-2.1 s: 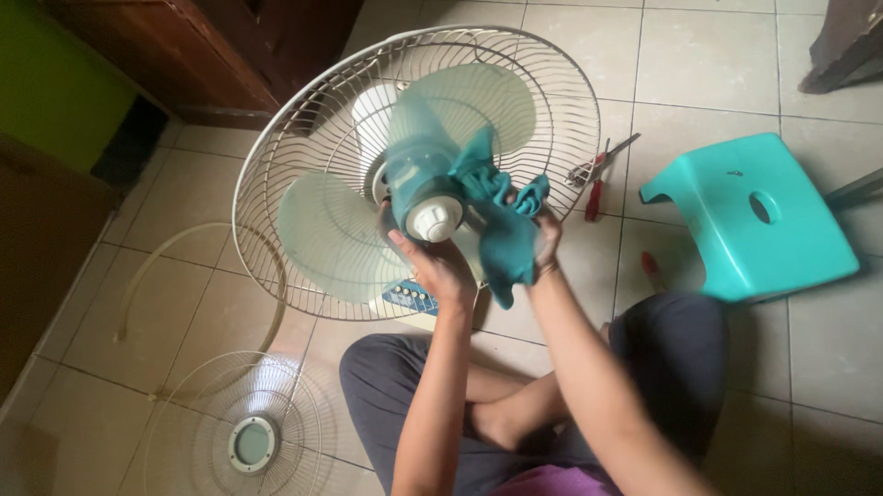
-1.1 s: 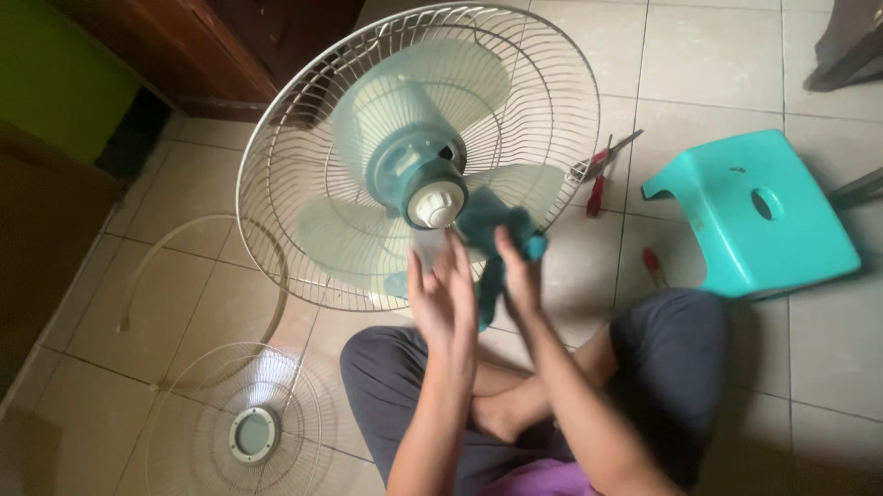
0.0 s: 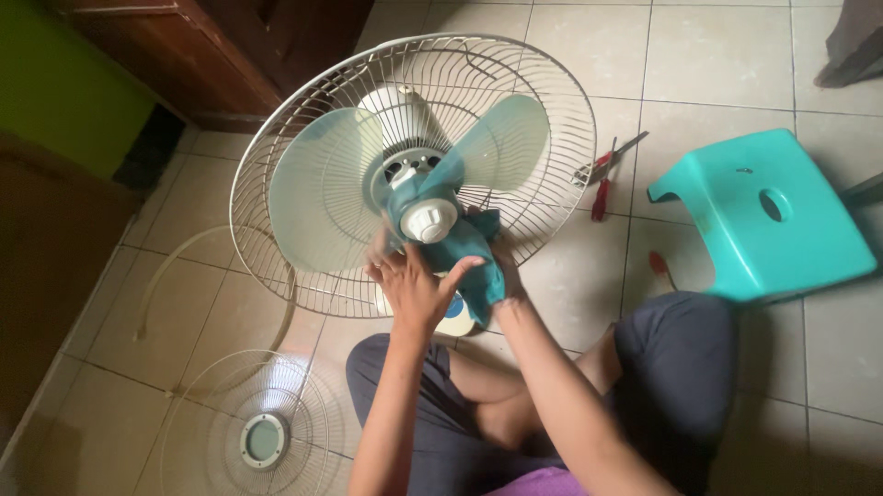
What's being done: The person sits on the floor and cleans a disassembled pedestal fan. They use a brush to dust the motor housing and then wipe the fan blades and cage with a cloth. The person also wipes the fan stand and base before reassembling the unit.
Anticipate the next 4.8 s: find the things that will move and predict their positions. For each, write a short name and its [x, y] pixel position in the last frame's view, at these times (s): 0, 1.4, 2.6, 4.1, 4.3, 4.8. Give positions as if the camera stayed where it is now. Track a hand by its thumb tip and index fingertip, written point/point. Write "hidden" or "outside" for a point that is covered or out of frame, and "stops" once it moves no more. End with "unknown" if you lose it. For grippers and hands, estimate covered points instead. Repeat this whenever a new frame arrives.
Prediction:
teal cloth: [472, 262] [520, 237] [554, 166] [481, 279] [537, 213] [540, 184]
left hand: [480, 263]/[395, 223] [505, 227]/[440, 211] [346, 301]/[254, 312] [266, 264]/[267, 242] [267, 263]/[263, 246] [273, 262]/[275, 240]
right hand: [478, 235]/[458, 212] [531, 188]/[496, 184] [541, 205]/[543, 183] [481, 301]/[477, 297] [547, 230]/[554, 223] [555, 206]/[553, 195]

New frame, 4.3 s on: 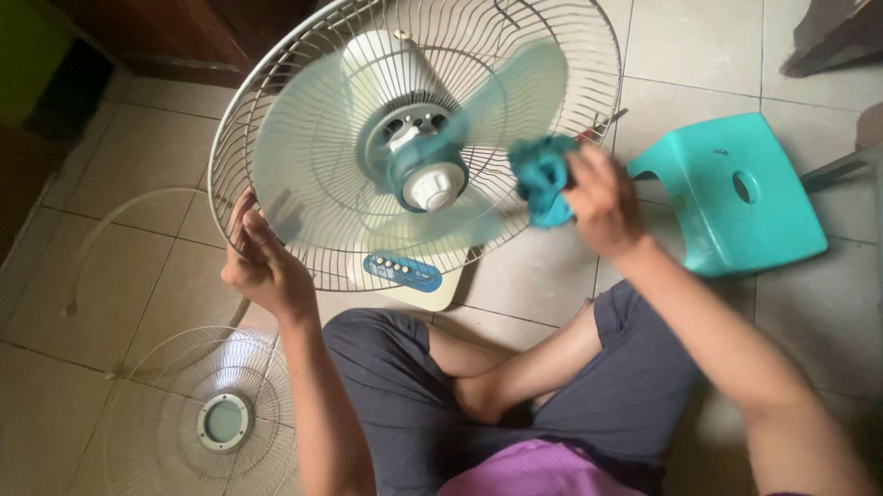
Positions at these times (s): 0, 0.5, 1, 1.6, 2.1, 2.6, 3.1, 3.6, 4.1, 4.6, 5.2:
white electric fan with teal blades: [413, 147] [420, 137] [422, 136] [438, 139] [426, 138] [435, 133] [438, 138] [441, 130] [434, 136] [429, 129] [424, 146]
teal cloth: [542, 179] [546, 151] [330, 220] [317, 207] [334, 214] [341, 78] [406, 239] [365, 80] [454, 229] [440, 229] [542, 303]
left hand: [249, 207]/[243, 188] [258, 206]/[258, 182] [255, 252]/[268, 189] [270, 248]/[297, 199] [254, 238]/[283, 187] [266, 239]/[292, 198] [264, 232]/[284, 172] [258, 227]/[287, 184] [243, 232]/[270, 172] [238, 247]/[260, 179] [532, 365]/[485, 294]
right hand: [551, 198]/[559, 191] [558, 175]/[557, 163] [319, 261]/[296, 235] [304, 232]/[307, 167] [316, 242]/[305, 195] [340, 91]/[376, 26] [403, 260]/[384, 230] [284, 172]/[294, 106] [468, 248]/[456, 221] [410, 271]/[415, 241] [558, 310]/[550, 279]

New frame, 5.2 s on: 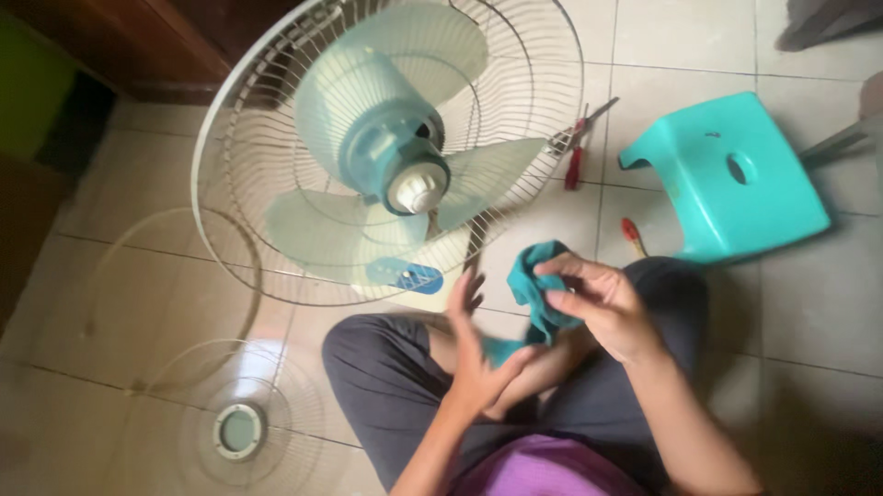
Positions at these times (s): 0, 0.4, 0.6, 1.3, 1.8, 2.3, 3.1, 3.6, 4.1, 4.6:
teal cloth: [537, 292] [586, 277] [570, 275] [551, 273] [602, 263] [585, 245] [516, 329] [526, 363] outside [480, 198]
left hand: [530, 354]/[478, 289] [569, 314]/[565, 312] [535, 291]/[536, 295] [505, 284]/[502, 285] [558, 277]/[532, 249] [526, 258]/[508, 248] [460, 278]/[519, 293] [492, 364]/[490, 332] [220, 190]/[216, 157] [203, 201]/[216, 169]
right hand: [553, 298]/[543, 268] [599, 269]/[641, 188] [613, 249]/[638, 192] [611, 272]/[620, 233] [668, 251]/[693, 210] [640, 234]/[674, 173] [531, 421]/[502, 390] [555, 334]/[544, 308] [532, 50]/[505, 30] [477, 224]/[468, 217]

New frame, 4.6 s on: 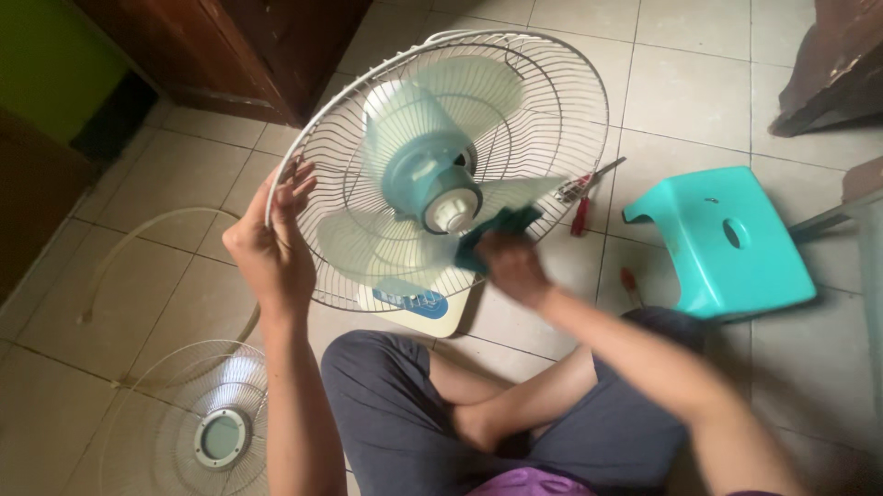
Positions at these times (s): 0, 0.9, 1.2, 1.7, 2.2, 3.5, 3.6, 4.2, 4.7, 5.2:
white electric fan with teal blades: [432, 174] [431, 176] [426, 184] [427, 189] [442, 165] [449, 175] [445, 176] [451, 181] [448, 181] [443, 180]
teal cloth: [494, 234] [501, 235] [538, 156] [489, 232] [411, 78] [406, 259] [459, 255] [521, 247] [414, 87] [516, 136]
left hand: [282, 179]/[293, 158] [271, 199]/[297, 161] [268, 215]/[293, 173] [269, 207]/[288, 162] [263, 228]/[309, 148] [321, 186]/[318, 147] [311, 184]/[314, 147] [322, 195]/[319, 155] [372, 214]/[326, 145] [354, 217]/[309, 143]
right hand: [488, 258]/[481, 250] [503, 254]/[488, 237] [554, 166]/[553, 153] [494, 254]/[478, 241] [388, 91]/[424, 76] [419, 292]/[401, 271] [465, 276]/[452, 256] [531, 229]/[533, 207] [438, 145]/[425, 139] [524, 183]/[516, 169]

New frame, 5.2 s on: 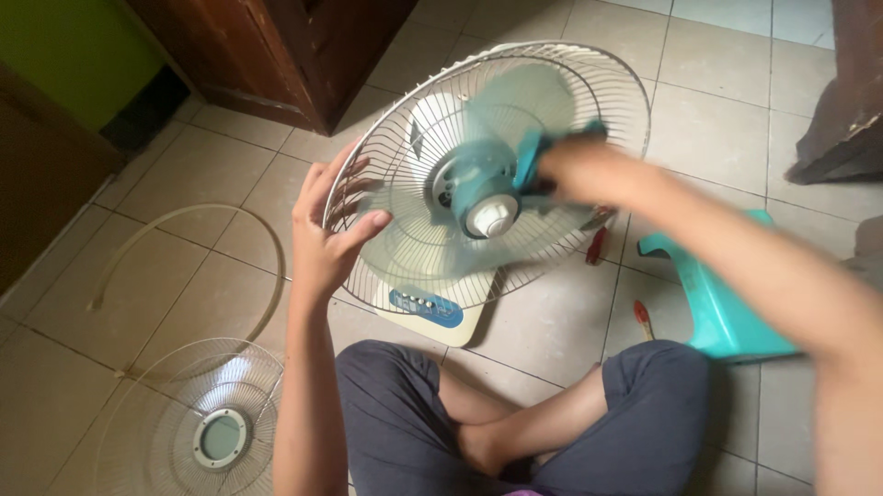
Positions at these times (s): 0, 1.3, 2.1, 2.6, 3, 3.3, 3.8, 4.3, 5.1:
white electric fan with teal blades: [476, 186] [471, 181] [467, 189] [454, 187] [468, 213] [488, 250] [539, 204] [506, 191] [508, 160]
teal cloth: [541, 154] [448, 266] [534, 87] [496, 334] [700, 294] [711, 217] [516, 114] [528, 212] [509, 278]
left hand: [395, 212]/[360, 142] [341, 191]/[360, 148] [353, 212]/[362, 156] [313, 148]/[338, 126] [327, 111]/[368, 102] [449, 64]/[478, 82] [609, 295]/[550, 202] [505, 235]/[501, 185] [480, 219]/[427, 147]
right hand: [546, 198]/[539, 185] [447, 282]/[452, 276] [559, 119]/[565, 125] [545, 338]/[535, 328] [751, 261]/[729, 251] [749, 189]/[761, 197] [561, 169]/[534, 153] [559, 198]/[559, 143] [513, 219]/[499, 207]

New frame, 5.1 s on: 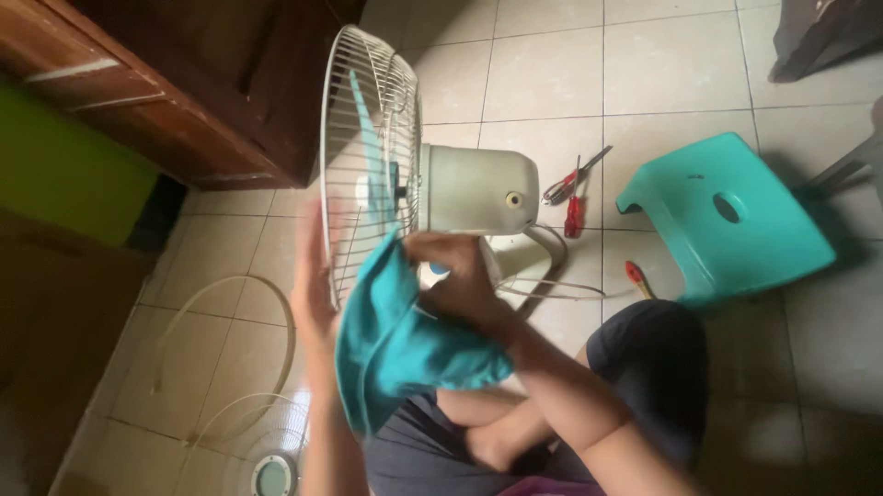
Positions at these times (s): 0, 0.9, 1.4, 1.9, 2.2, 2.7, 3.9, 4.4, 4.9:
white electric fan with teal blades: [421, 193] [446, 226] [426, 211] [449, 219] [444, 211] [443, 214] [445, 204] [441, 203] [437, 199]
teal cloth: [400, 338] [540, 402] [447, 182] [477, 187] [489, 265] [517, 198] [559, 240] [472, 264] [480, 267]
left hand: [362, 287]/[300, 235] [503, 421]/[508, 401] [412, 310]/[392, 297] [424, 308]/[413, 295] [417, 306]/[404, 296] [408, 317]/[394, 315] [408, 291]/[393, 283] [400, 291]/[386, 276] [372, 251]/[363, 239]
right hand: [385, 282]/[375, 272] [565, 384]/[557, 375] [467, 182]/[465, 157] [456, 216]/[468, 184] [500, 272]/[500, 265] [489, 183]/[471, 165] [497, 204]/[501, 195] [461, 264]/[474, 248] [477, 270]/[485, 248]

